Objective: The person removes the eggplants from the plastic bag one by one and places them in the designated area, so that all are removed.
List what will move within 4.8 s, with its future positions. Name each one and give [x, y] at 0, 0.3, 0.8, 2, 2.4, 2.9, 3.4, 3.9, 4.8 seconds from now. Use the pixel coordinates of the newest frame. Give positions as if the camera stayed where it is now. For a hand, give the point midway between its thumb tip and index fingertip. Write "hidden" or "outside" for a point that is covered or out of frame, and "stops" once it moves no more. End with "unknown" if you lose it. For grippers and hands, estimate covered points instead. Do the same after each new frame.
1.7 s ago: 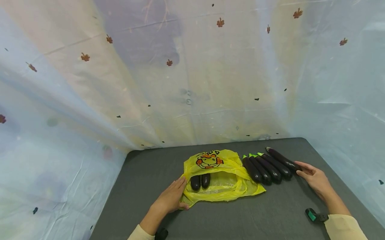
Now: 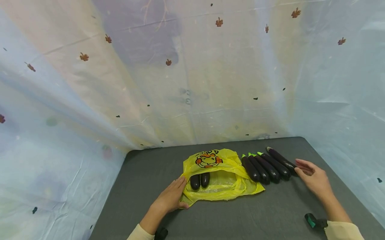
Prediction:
right hand: [293, 166] [287, 165] [276, 165] [248, 172] [238, 175] [225, 178] [216, 179] [211, 179] [205, 176]

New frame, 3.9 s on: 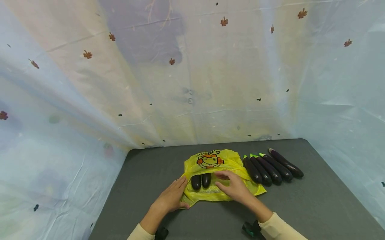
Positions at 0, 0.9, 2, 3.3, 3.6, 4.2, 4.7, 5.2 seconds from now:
long eggplant with purple neck: [206, 179] [206, 179] [207, 177] [211, 178] [214, 179] [219, 178] [223, 177] [227, 176]
right hand: [213, 179] [207, 176] [203, 178] [210, 183] [214, 184] [222, 182] [228, 181] [235, 179]

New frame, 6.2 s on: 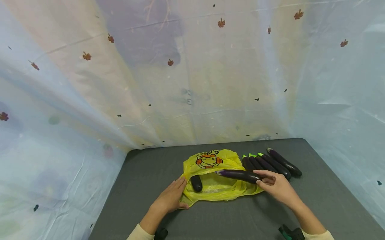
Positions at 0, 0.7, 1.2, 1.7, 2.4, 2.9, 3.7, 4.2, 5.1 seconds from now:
long eggplant with purple neck: [241, 175] [250, 171] [259, 164] [268, 158] [280, 155] [287, 155] [292, 157] stops
right hand: [252, 177] [264, 173] [272, 170] [281, 165] [292, 163] [299, 163] [304, 162] [302, 164] [304, 167]

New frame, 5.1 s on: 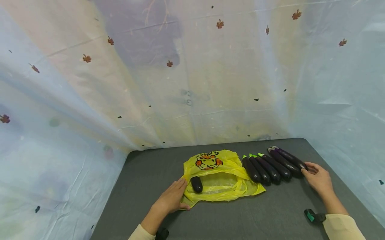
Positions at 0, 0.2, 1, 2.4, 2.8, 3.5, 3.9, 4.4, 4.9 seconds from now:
right hand: [304, 167] [304, 167] [306, 164] [250, 168] [234, 172] [209, 183] [201, 186] [198, 187] [196, 188]

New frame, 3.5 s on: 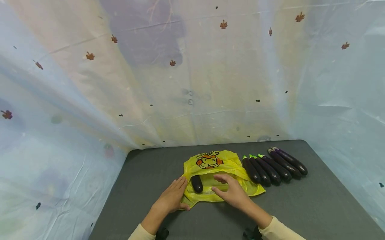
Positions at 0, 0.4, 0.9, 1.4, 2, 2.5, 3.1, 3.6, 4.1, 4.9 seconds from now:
dark eggplant with green stem: [197, 183] [197, 183] [197, 183] [197, 183] [198, 183] [201, 183] [206, 182] [213, 182] [221, 180] [235, 178]
right hand: [210, 183] [202, 186] [198, 187] [196, 188] [196, 190] [201, 189] [207, 187] [215, 186] [225, 184] [242, 179]

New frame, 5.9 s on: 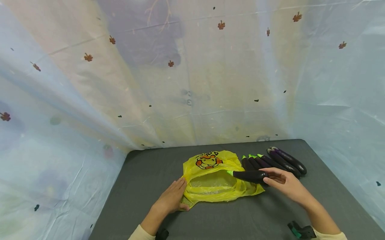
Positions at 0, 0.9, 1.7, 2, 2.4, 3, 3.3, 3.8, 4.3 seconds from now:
dark eggplant with green stem: [250, 176] [269, 163] [286, 154] [292, 152] [297, 152] [299, 155] [299, 156] [299, 156] hidden
right hand: [261, 175] [280, 165] [296, 158] [300, 156] [305, 155] [310, 159] [311, 161] [311, 163] unknown

